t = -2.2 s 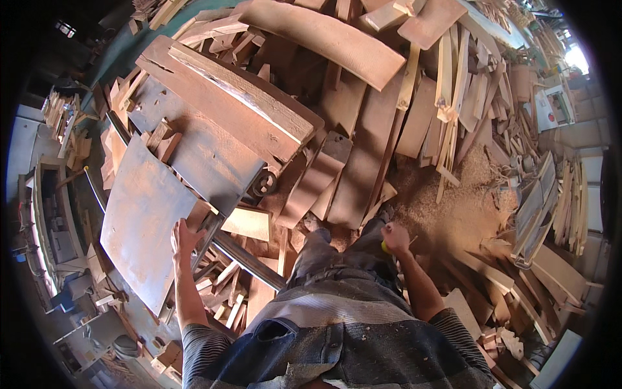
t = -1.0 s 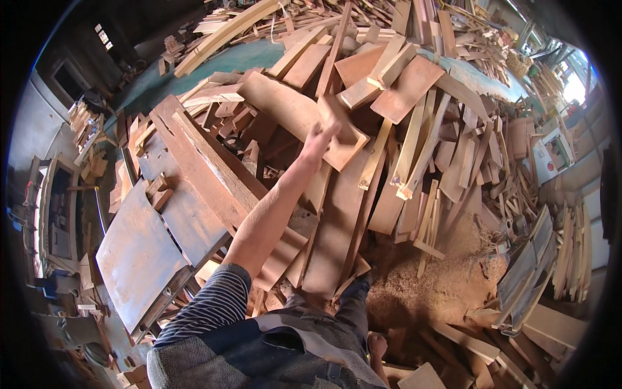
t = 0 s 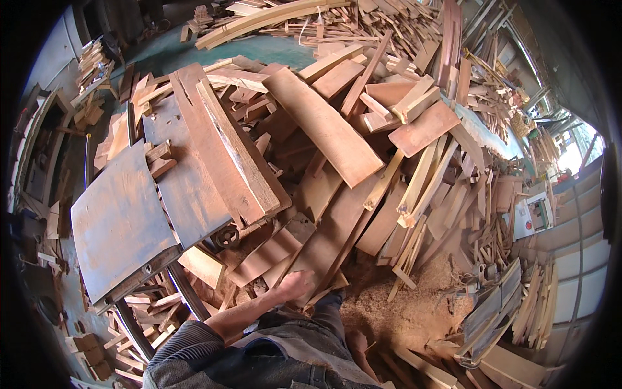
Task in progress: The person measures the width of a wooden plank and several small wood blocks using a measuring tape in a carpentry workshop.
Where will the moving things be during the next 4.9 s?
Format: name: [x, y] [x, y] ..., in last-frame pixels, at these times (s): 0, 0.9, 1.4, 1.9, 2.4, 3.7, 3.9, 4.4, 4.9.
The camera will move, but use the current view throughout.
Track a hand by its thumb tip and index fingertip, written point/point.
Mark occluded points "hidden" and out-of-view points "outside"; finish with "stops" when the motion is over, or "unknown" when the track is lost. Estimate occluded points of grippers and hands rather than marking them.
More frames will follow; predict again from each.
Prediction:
yellow tape measure: hidden [354, 316] [361, 211] [367, 194] [315, 227] [336, 157] [338, 155] [338, 178] [338, 205]
wide brown plank with a rough edge: [324, 124] [324, 124] [324, 124] [325, 126] [301, 140] [293, 144] stops
long reddish wood strip: [366, 74] [366, 74] [366, 74] [366, 74] [366, 74] [349, 102] [352, 102] [356, 120] [351, 114]
left hand: [312, 285]/[311, 274] [261, 164]/[250, 155] [254, 167]/[242, 154] stops
right hand: [348, 332]/[350, 337] [355, 299]/[357, 300] [361, 189]/[363, 195] [364, 173]/[363, 178] [312, 206]/[316, 207] [320, 152]/[318, 147] [321, 153]/[320, 153] [352, 165]/[346, 159] [329, 186]/[333, 194]

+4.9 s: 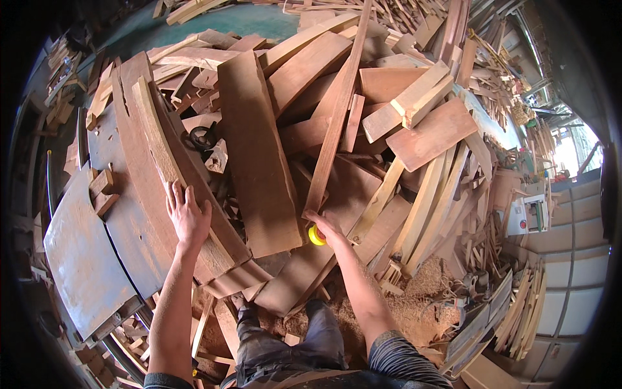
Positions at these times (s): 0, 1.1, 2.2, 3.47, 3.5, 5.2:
yellow tape measure: [317, 235] [352, 382] [303, 375] [308, 381] [308, 383] outside
long reddish wood strip: [339, 112] [377, 251] [298, 255] [321, 265] [321, 271] [378, 329]
left hand: [203, 203]/[188, 186] [217, 194]/[200, 181] [283, 315]/[298, 314] [298, 365]/[286, 335] [300, 370]/[287, 341] outside
right hand: [306, 211]/[312, 219] [370, 356]/[336, 360] [294, 355]/[280, 353] [298, 359]/[287, 359] [299, 363]/[288, 364] outside

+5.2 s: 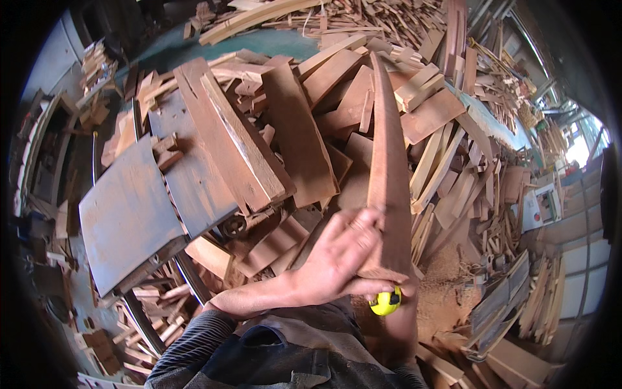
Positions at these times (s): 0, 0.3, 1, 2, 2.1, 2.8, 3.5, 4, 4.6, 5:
yellow tape measure: [386, 301] [392, 314] [369, 313] [352, 313] [353, 319] [356, 344] [358, 363] hidden hidden hidden
long reddish wood strip: [391, 165] [396, 160] [380, 171] [341, 153] [346, 152] [348, 115] stops
left hand: [383, 294]/[382, 226] [384, 308]/[404, 279] [361, 273]/[363, 252] [328, 241]/[327, 240] [329, 230]/[329, 230] [349, 244]/[349, 221] [411, 207]/[410, 185] [399, 201]/[406, 187] [412, 210]/[406, 187] [409, 210]/[397, 185]
right hand: [402, 282]/[373, 260] [404, 277]/[398, 273] [371, 298]/[357, 286] [355, 293]/[350, 297] [358, 299]/[353, 303] [335, 349]/[329, 348] [363, 351]/[360, 348] [375, 340]/[372, 340] [394, 334]/[392, 334] [413, 320]/[410, 321]

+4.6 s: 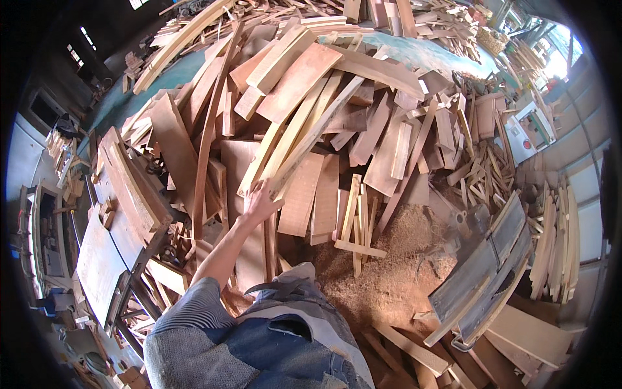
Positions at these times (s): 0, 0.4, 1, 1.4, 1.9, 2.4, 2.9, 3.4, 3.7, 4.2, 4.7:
long pale strip with a bark edge: [313, 133] [317, 134] [338, 138] [346, 143] [348, 144] [342, 145] [320, 119] [305, 118] [320, 138] stops
pair of pale yellow slats: [294, 129] [294, 129] [315, 133] [312, 147] [346, 143] stops
left hand: [280, 202]/[267, 178] [280, 202]/[266, 178] [313, 211]/[302, 197] [334, 218]/[321, 204] [332, 218]/[316, 209] [325, 223]/[313, 210] [291, 191]/[284, 176] [270, 185]/[260, 173] [284, 213]/[275, 203] [283, 217]/[274, 200] [281, 217]/[273, 199]
right hand: [341, 328]/[342, 328] [358, 312]/[358, 313] [380, 304]/[374, 304] [390, 311]/[382, 311] [392, 325]/[382, 326] [377, 340]/[366, 341] [370, 346]/[366, 345] [372, 335]/[369, 335] [371, 333]/[367, 332] [380, 336]/[374, 331] [380, 336]/[378, 324]

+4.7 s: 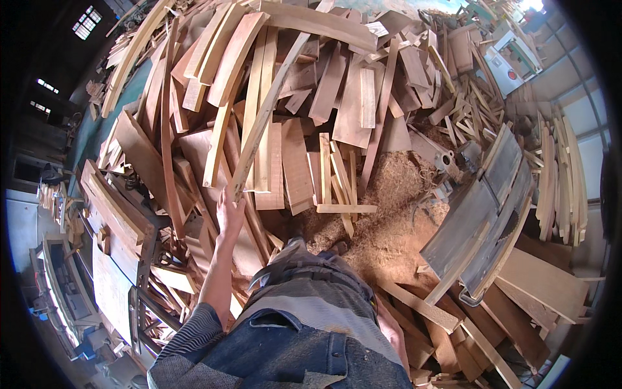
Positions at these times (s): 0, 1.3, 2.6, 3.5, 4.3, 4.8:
yellow tape measure: hidden [388, 298] [405, 186] [417, 191] [364, 147] [345, 180]
short pale rectangular board: [367, 98] [367, 98] [367, 98] [377, 109] [315, 139] [318, 180]
left hand: [241, 199]/[229, 184] [282, 250]/[275, 239] [357, 148]/[345, 136] [383, 111]/[371, 109] [295, 127]/[334, 129] [294, 169]/[329, 166]
right hand: [368, 304]/[366, 290] [387, 291]/[384, 285] [397, 190]/[404, 179] [410, 193]/[416, 184] [366, 144]/[357, 131] [344, 190]/[336, 167]

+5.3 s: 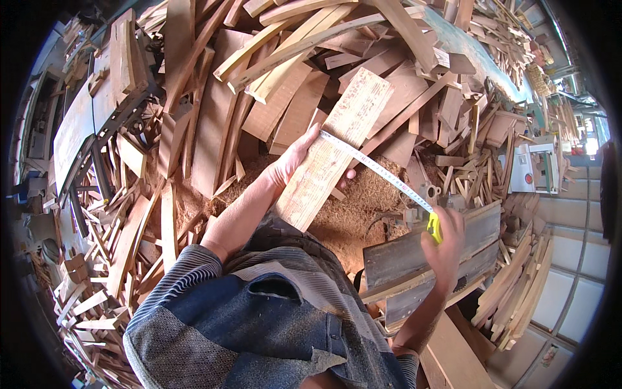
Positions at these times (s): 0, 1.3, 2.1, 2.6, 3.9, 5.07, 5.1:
yellow tape measure: [434, 227] [242, 186] [245, 217] [241, 220] [259, 211] [266, 213] [266, 213]
short pale rectangular board: [335, 149] [202, 137] [164, 160] [163, 161] [149, 174] [169, 167] [170, 166]
left hand: [315, 120]/[355, 146] [190, 140]/[203, 130] [152, 156]/[166, 145] [152, 157]/[163, 149] [150, 170]/[157, 154] [154, 160]/[172, 162] [155, 159]/[174, 161]
right hand: [430, 233]/[438, 208] [234, 190]/[241, 169] [239, 225]/[241, 201] [236, 229]/[237, 204] [262, 202]/[257, 190] [269, 202]/[262, 194] [268, 202]/[261, 194]

